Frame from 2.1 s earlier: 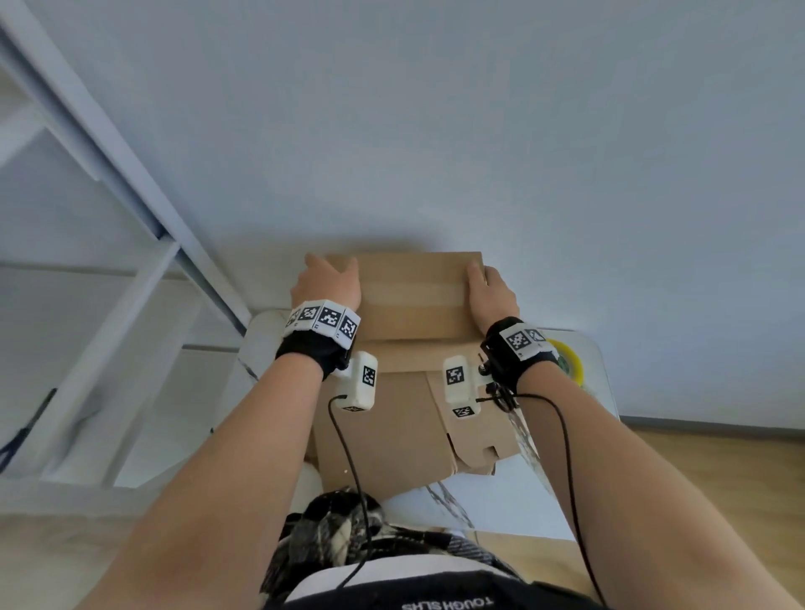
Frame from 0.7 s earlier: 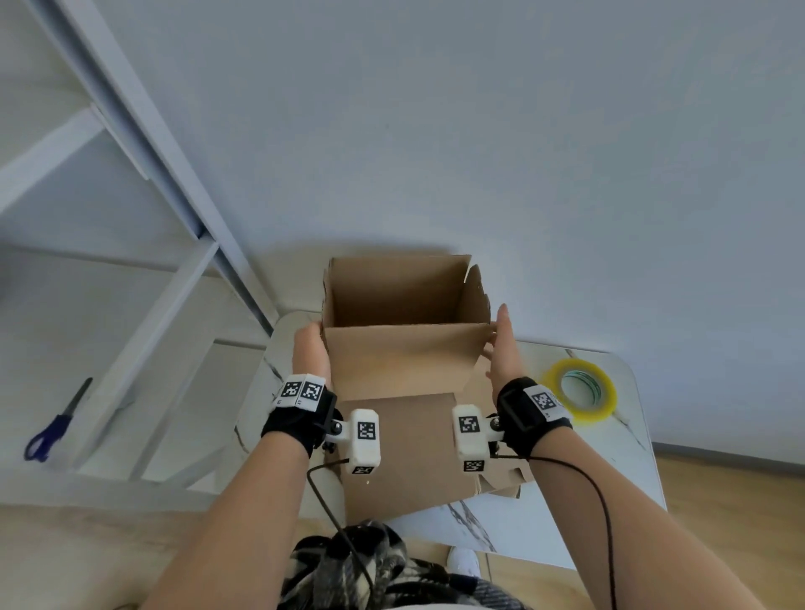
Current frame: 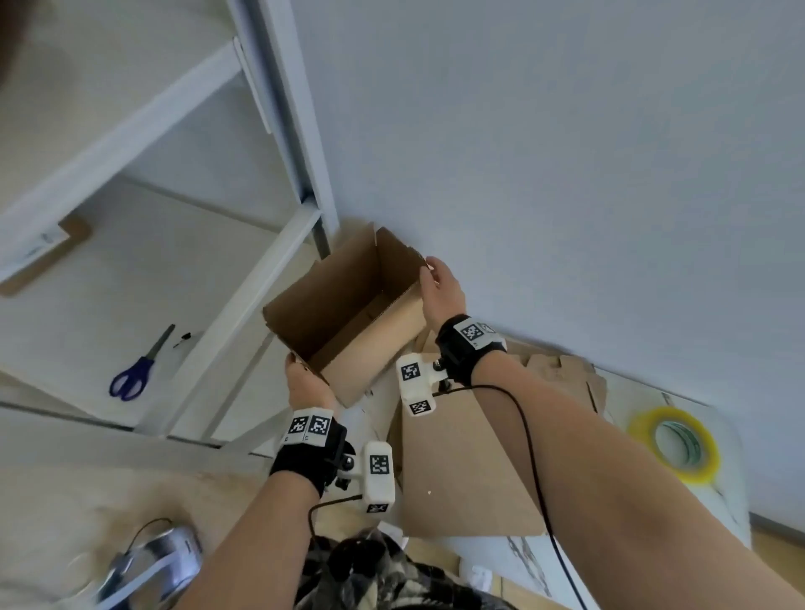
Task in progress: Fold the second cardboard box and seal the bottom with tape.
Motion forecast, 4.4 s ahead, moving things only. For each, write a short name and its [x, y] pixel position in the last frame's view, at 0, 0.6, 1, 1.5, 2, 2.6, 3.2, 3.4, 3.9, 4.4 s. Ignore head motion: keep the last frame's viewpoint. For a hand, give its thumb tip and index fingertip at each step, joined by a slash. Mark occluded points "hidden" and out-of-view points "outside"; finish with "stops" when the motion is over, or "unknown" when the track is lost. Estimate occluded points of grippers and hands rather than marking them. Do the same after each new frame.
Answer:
brown cardboard box with notched flaps: [463, 459] [463, 459] [486, 427] [497, 417] [534, 401] [566, 403] [565, 399] [571, 399] [582, 413] [588, 408]
left hand: [300, 359]/[308, 349] [397, 406]/[395, 413] [444, 398]/[430, 406] [440, 361]/[422, 379] [456, 331]/[445, 346] [524, 381]/[511, 371] [538, 406]/[481, 412] [531, 394]/[458, 391] [550, 337]/[472, 364] [553, 346]/[500, 324]
right hand: [423, 270]/[424, 259] [518, 345]/[523, 333] [571, 438]/[603, 428] [565, 432]/[601, 432] [602, 442]/[677, 428] [689, 415]/[626, 412] [698, 417]/[657, 422] [736, 424]/[672, 408] [754, 414]/[699, 395] [752, 403]/[677, 416]

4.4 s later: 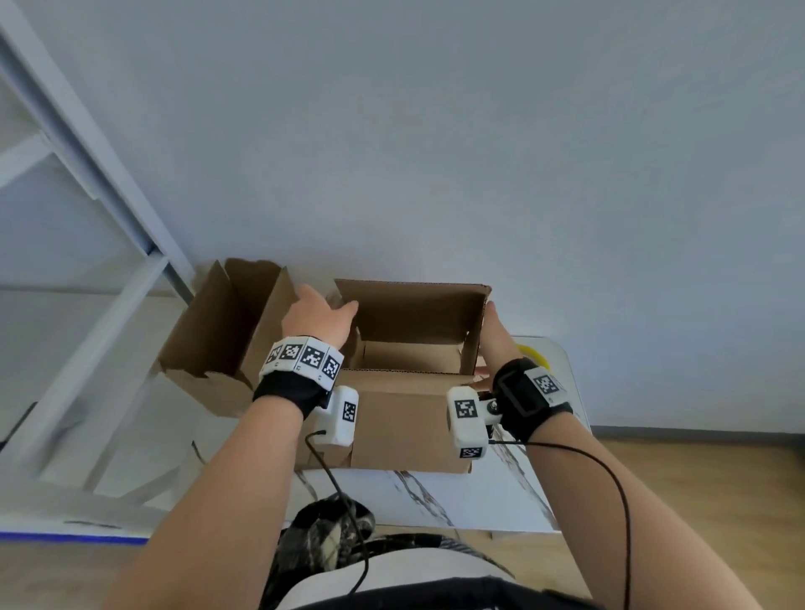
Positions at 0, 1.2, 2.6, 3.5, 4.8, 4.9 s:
brown cardboard box with notched flaps: [410, 346] [421, 322] [421, 326] stops
left hand: [355, 300]/[320, 299] [352, 297]/[375, 283] [389, 312]/[355, 276] [351, 308]/[356, 275] [460, 308]/[452, 282] [462, 308]/[455, 282]
right hand: [488, 298]/[466, 329] [516, 308]/[488, 297] [460, 329]/[500, 307] [460, 333]/[450, 316] [458, 344]/[490, 322] [455, 347]/[486, 320]

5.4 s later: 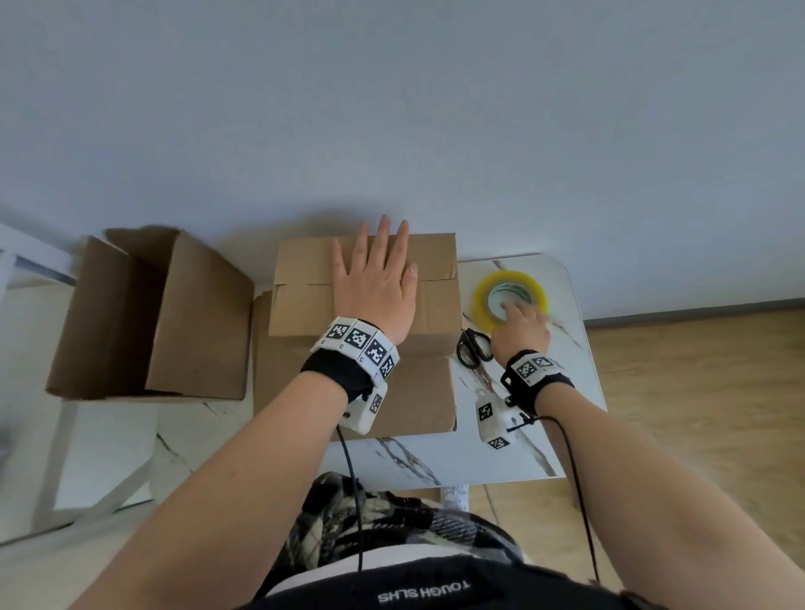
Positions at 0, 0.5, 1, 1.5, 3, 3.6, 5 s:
brown cardboard box with notched flaps: [365, 296] [366, 290] [364, 288] [337, 295] [357, 331] stops
yellow tape roll: [509, 302] [509, 284] [442, 224] [380, 244] [417, 250] [410, 244] [410, 253]
left hand: [410, 263]/[401, 220] [410, 262]/[401, 219] [376, 234]/[353, 191] [327, 185]/[370, 207] [416, 211]/[411, 194] [382, 184]/[403, 169] [395, 204]/[405, 176]
right hand: [504, 332]/[505, 303] [500, 291]/[509, 289] [432, 239]/[440, 213] [360, 225]/[366, 196] [423, 236]/[418, 237] [426, 231]/[420, 221] [431, 231]/[423, 221]

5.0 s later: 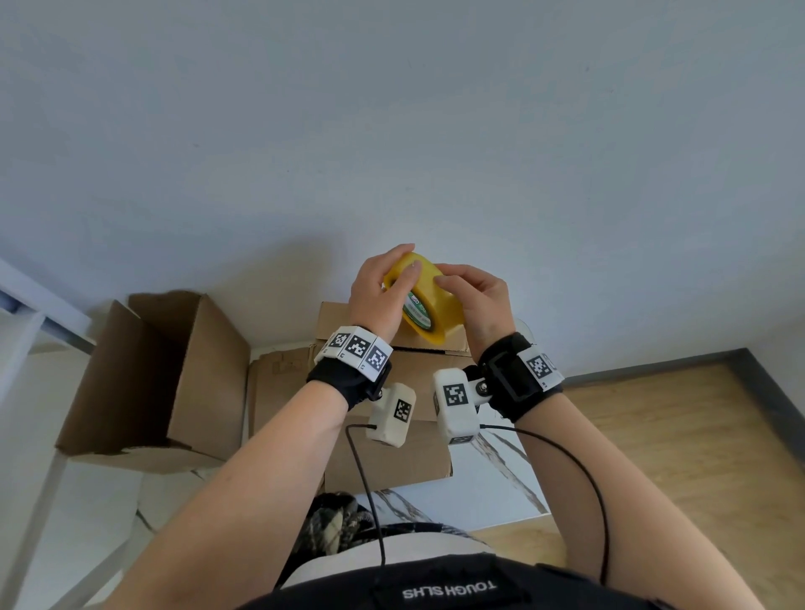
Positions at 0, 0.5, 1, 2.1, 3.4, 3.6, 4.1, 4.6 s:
yellow tape roll: [424, 298] [424, 298] [424, 294] [420, 291] [413, 290] [423, 275] [431, 274] [425, 284]
left hand: [412, 262]/[414, 244] [421, 262]/[413, 249] [420, 259]/[409, 248] [426, 254]/[414, 274] [421, 260]/[424, 259] [410, 249]/[421, 243] [419, 257]/[436, 251] [405, 246]/[409, 258]
right hand: [438, 282]/[431, 275] [446, 280]/[436, 277] [452, 275]/[433, 268] [438, 266]/[419, 260] [448, 253]/[433, 283] [448, 237]/[439, 268] [455, 233]/[455, 265] [447, 245]/[442, 271]

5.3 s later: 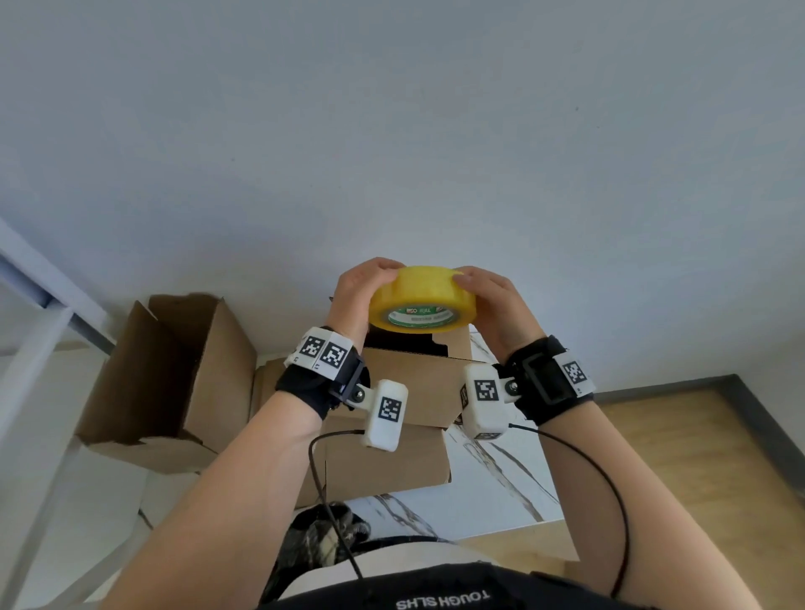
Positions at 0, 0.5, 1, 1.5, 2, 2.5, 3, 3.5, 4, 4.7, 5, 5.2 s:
yellow tape roll: [423, 299] [425, 308] [422, 304] [434, 293] [438, 287] [437, 276] [447, 276] [452, 287] [448, 275] [445, 288] [436, 288] [434, 288]
left hand: [398, 271]/[408, 274] [436, 274]/[403, 307] [407, 258]/[408, 274] [442, 254]/[421, 274] [428, 241]/[422, 229] [453, 258]/[420, 248] [455, 263]/[428, 252] [472, 256]/[451, 280] [478, 264]/[446, 271] [450, 252]/[421, 291] [452, 251]/[419, 282] [436, 251]/[423, 275]
right hand: [451, 278]/[445, 289] [454, 292]/[440, 286] [462, 285]/[443, 290] [462, 285]/[458, 292] [466, 307]/[447, 280] [471, 280]/[459, 269] [471, 289]/[468, 277] [468, 292]/[459, 277] [470, 272]/[461, 265] [471, 271]/[459, 272] [467, 275]/[453, 266] [459, 284]/[446, 267]

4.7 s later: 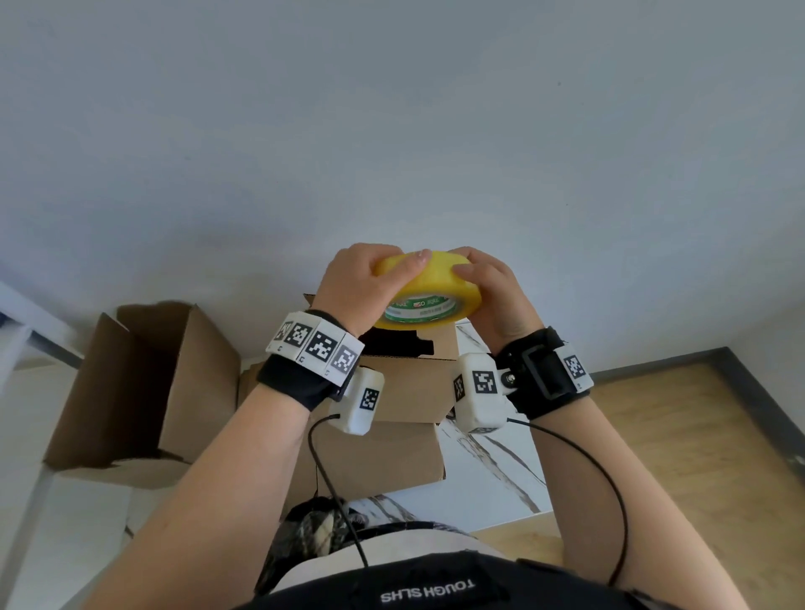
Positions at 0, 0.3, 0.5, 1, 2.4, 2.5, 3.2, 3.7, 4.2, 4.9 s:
yellow tape roll: [425, 289] [415, 289] [414, 289] [403, 291] [402, 286] [401, 287] [398, 287] [402, 293] [411, 311] [422, 308]
left hand: [427, 251]/[400, 294] [429, 250]/[397, 283] [413, 249]/[401, 274] [418, 248]/[384, 277] [362, 237]/[370, 235] [359, 235]/[369, 240] [354, 227]/[362, 260] [351, 241]/[362, 261] [424, 261]/[380, 310] [430, 292]/[432, 308]
right hand: [452, 269]/[441, 270] [448, 273]/[434, 263] [440, 284]/[426, 265] [426, 295]/[404, 264] [433, 290]/[418, 267] [432, 289]/[417, 268] [433, 290]/[415, 268] [427, 286]/[416, 269] [428, 294]/[418, 283] [441, 282]/[446, 279]

